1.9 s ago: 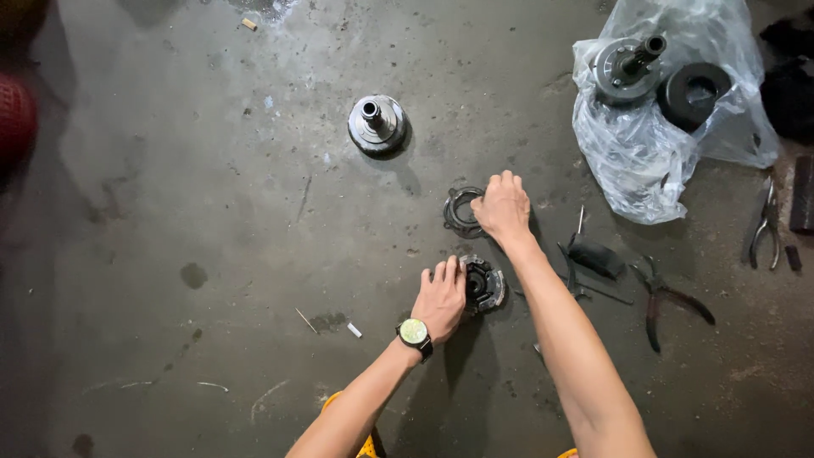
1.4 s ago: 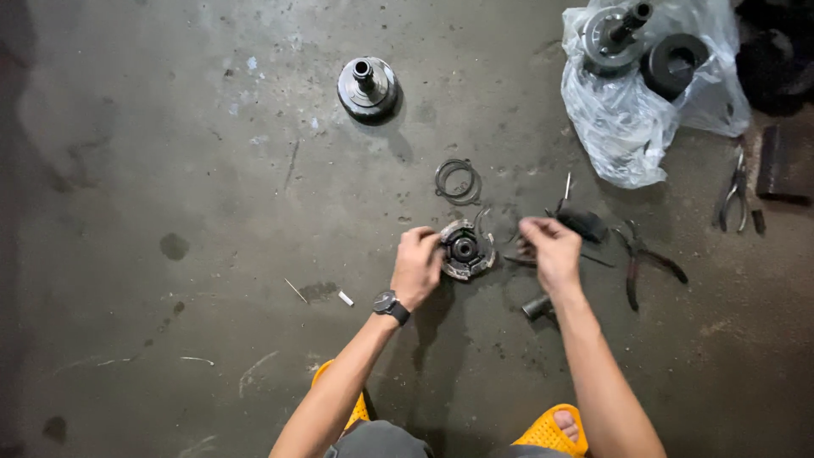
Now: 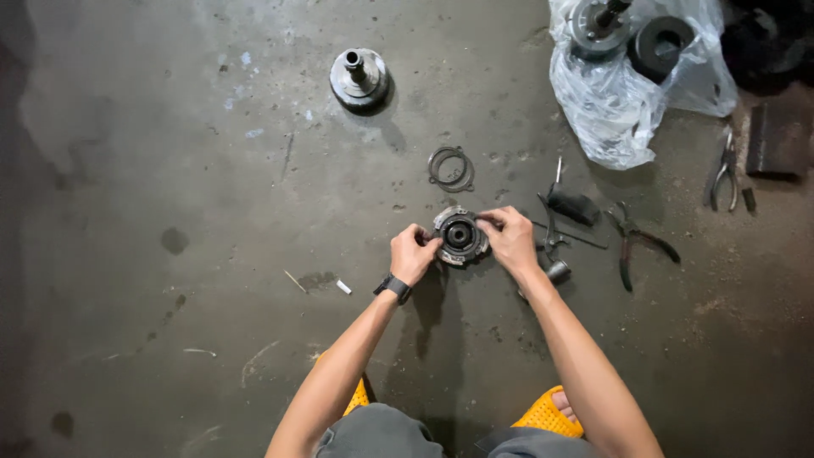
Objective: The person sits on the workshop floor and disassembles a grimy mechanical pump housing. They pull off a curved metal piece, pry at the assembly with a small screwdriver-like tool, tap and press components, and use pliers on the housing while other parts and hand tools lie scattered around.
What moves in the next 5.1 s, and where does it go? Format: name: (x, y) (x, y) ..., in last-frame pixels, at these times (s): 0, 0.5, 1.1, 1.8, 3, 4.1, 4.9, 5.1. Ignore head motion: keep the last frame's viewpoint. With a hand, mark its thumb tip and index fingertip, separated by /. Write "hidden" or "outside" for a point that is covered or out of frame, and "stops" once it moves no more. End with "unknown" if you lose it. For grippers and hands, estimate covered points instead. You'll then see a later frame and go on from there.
round metal clutch housing: (459, 235) (458, 233) (455, 233) (457, 231) (461, 231) (458, 218) (458, 226) (459, 226)
thin tabbed metal ring: (459, 235) (458, 233) (455, 233) (457, 231) (461, 231) (458, 218) hidden hidden
thin dark metal ring: (448, 167) (448, 167) (448, 167) (448, 167) (448, 167) (464, 159) (458, 225) (459, 225)
black-handled pliers: (551, 232) (538, 237) (535, 230) (498, 200) (533, 224) (524, 211) stops
left hand: (438, 240)/(425, 239) (436, 241)/(427, 242) (439, 240)/(423, 246) (440, 239)/(425, 246) (443, 233)/(427, 233) (437, 224)/(425, 229) (444, 228)/(426, 231) (445, 227)/(425, 231)
right hand: (483, 224)/(486, 213) (535, 249)/(556, 234) (514, 219)/(511, 217) (486, 198)/(484, 193) (522, 211)/(521, 210) (481, 160)/(483, 154) (480, 224)/(492, 217) (483, 213)/(491, 205)

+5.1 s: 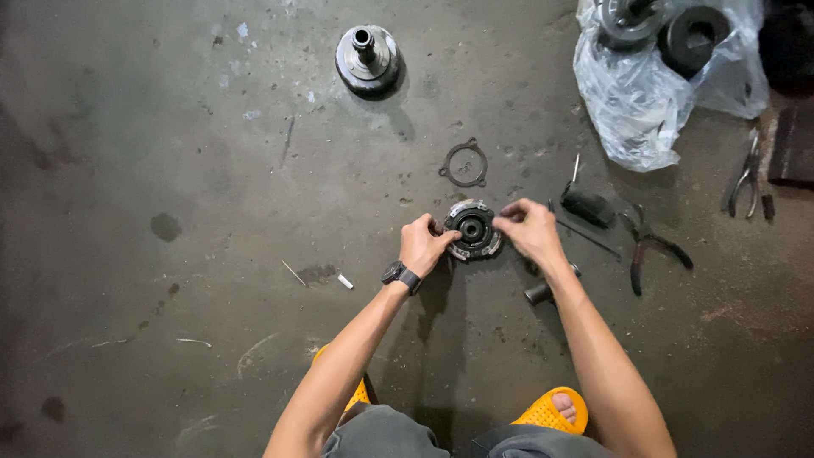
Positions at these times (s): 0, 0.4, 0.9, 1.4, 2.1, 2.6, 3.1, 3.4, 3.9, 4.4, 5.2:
three-tabbed metal ring plate: (464, 165) (462, 164) (517, 161) (468, 233) (469, 231) (469, 227) stops
black-handled pliers: (533, 262) (533, 262) (533, 262) (533, 262) (533, 262) (533, 262) (550, 212) (616, 163) (582, 186) (547, 264) (533, 252)
left hand: (457, 232)/(436, 233) (455, 230)/(435, 232) (452, 230)/(434, 233) (444, 227)/(435, 226) (447, 230)/(437, 229) (447, 232)/(435, 230) (453, 167)/(450, 159) (450, 164)/(447, 152) (468, 207)/(470, 202) (469, 243)/(472, 239) (448, 211)/(452, 201)
right hand: (498, 218)/(506, 209) (479, 152)/(490, 147) (532, 166)/(543, 156) (491, 233)/(499, 228) (491, 235)/(501, 232) (496, 228)/(509, 228) (528, 249)/(551, 244) (611, 207)/(613, 206) (520, 207)/(515, 218) (541, 220)/(532, 221) (504, 225)/(489, 229)

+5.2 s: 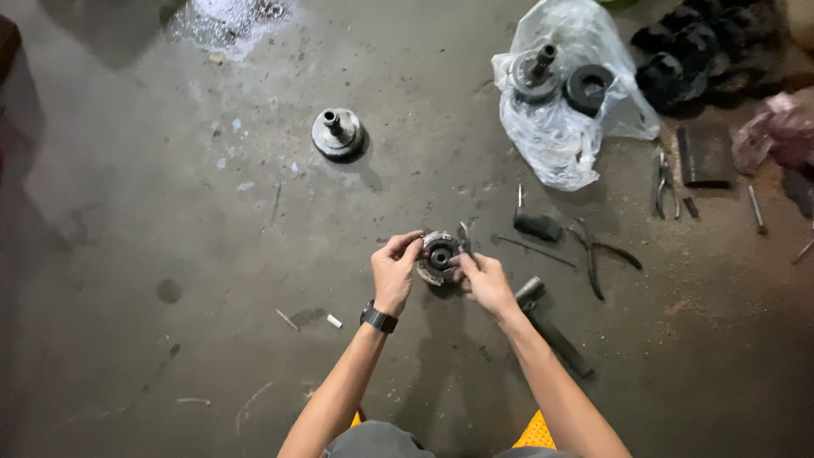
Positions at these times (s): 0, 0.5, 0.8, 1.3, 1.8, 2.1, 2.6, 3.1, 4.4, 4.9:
black-handled pliers: (466, 244) (441, 260) (440, 255) (443, 258) (477, 261) (494, 276) (469, 299) (463, 288) stops
left hand: (417, 241)/(421, 234) (425, 250)/(424, 248) (428, 251)/(425, 247) (430, 251)/(426, 246) (406, 251)/(405, 246) (404, 259)/(402, 249) (442, 265)/(440, 268) (442, 260)/(437, 263) (395, 256)/(390, 247) (441, 260)/(436, 256)
right hand: (469, 251)/(458, 257) (440, 268)/(447, 281) (441, 266)/(453, 277) (442, 264)/(452, 281) (471, 265)/(468, 280) (491, 280)/(485, 288) (471, 310)/(474, 327) (462, 299)/(472, 317) (458, 297)/(469, 306) (457, 299)/(466, 306)

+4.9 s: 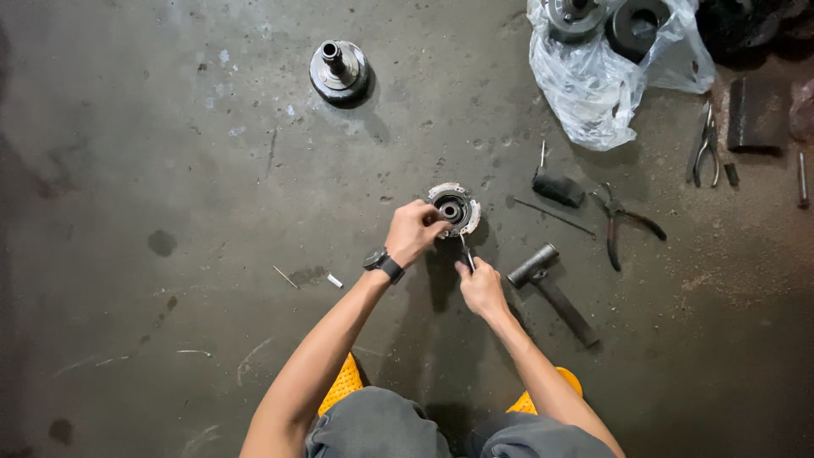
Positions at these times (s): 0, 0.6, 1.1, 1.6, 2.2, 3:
black-handled pliers: (466, 252) (465, 252) (466, 252) (466, 253) (507, 235) (490, 226)
left hand: (445, 223)/(440, 218) (455, 226)/(452, 223) (455, 230)/(451, 223) (448, 241)/(449, 225) (458, 233)/(441, 181) (428, 159)/(437, 153)
right hand: (459, 262)/(469, 270) (459, 264)/(467, 269) (459, 265)/(466, 269) (462, 264)/(471, 272) (497, 245)/(487, 245) (488, 227)/(476, 225)

